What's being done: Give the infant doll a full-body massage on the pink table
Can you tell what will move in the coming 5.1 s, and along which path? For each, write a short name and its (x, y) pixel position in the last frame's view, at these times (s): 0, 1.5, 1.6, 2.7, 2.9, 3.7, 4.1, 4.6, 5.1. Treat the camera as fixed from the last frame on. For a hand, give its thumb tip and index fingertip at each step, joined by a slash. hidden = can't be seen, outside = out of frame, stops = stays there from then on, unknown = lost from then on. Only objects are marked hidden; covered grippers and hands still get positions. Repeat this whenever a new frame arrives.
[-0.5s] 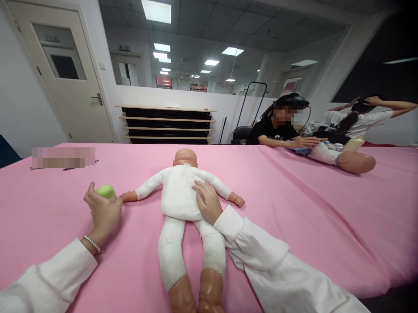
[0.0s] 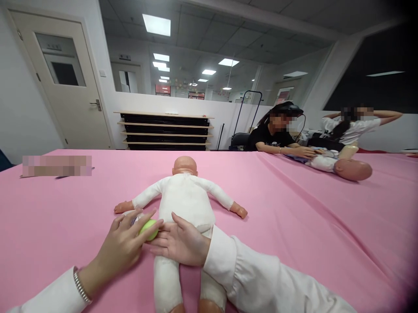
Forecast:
small bottle with green cap: (144, 226) (114, 214) stops
left hand: (139, 232)/(160, 222) (165, 265)/(182, 246) (165, 263)/(182, 245) (149, 247)/(159, 247) (154, 228)/(165, 224) (184, 200)/(191, 195) (176, 195)/(180, 185) (155, 190)/(155, 185) (190, 215)/(201, 210)
right hand: (170, 210)/(149, 226) (178, 207)/(144, 235) (178, 208)/(144, 235) (162, 222)/(146, 240) (174, 211)/(165, 204) (189, 199)/(183, 188) (195, 195)/(189, 185) (214, 188)/(217, 183) (195, 195)/(189, 190)

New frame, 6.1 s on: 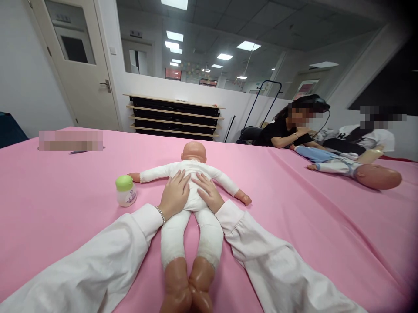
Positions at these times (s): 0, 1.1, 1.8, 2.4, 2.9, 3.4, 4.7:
left hand: (187, 186)/(192, 176) (186, 188)/(193, 178) (188, 182)/(190, 175) (187, 178)/(191, 170) (181, 178)/(186, 169) (186, 183)/(193, 175) (178, 175)/(171, 167)
right hand: (196, 190)/(191, 179) (201, 190)/(195, 181) (203, 201)/(192, 193) (199, 208)/(186, 202) (191, 188)/(189, 173) (209, 177)/(209, 169) (204, 180)/(197, 170)

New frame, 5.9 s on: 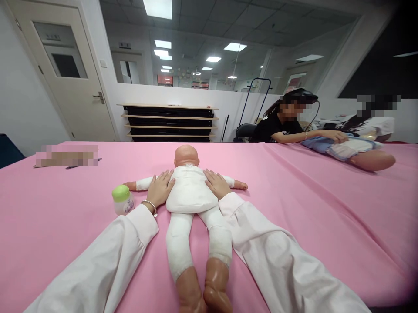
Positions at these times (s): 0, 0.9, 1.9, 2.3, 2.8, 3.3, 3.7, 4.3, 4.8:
left hand: (173, 180)/(173, 171) (183, 188)/(191, 180) (189, 195)/(195, 183) (210, 272)/(225, 254) (207, 253)/(217, 232) (192, 238)/(206, 219) (183, 205)/(187, 190) (184, 210)/(190, 193) (184, 212)/(191, 199)
right hand: (203, 181)/(203, 172) (194, 210)/(187, 190) (201, 196)/(192, 188) (205, 194)/(195, 186) (205, 194)/(195, 187) (202, 200)/(193, 189) (192, 236)/(181, 208) (201, 217)/(186, 214) (208, 204)/(201, 182)

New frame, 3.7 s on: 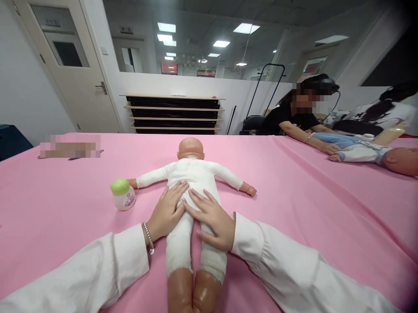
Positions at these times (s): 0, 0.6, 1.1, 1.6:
left hand: (185, 199)/(190, 184) (186, 205)/(192, 187) (185, 208)/(193, 194) (192, 208)/(199, 192)
right hand: (194, 233)/(182, 203) (204, 213)/(188, 209) (212, 199)/(205, 176) (198, 207)/(193, 183)

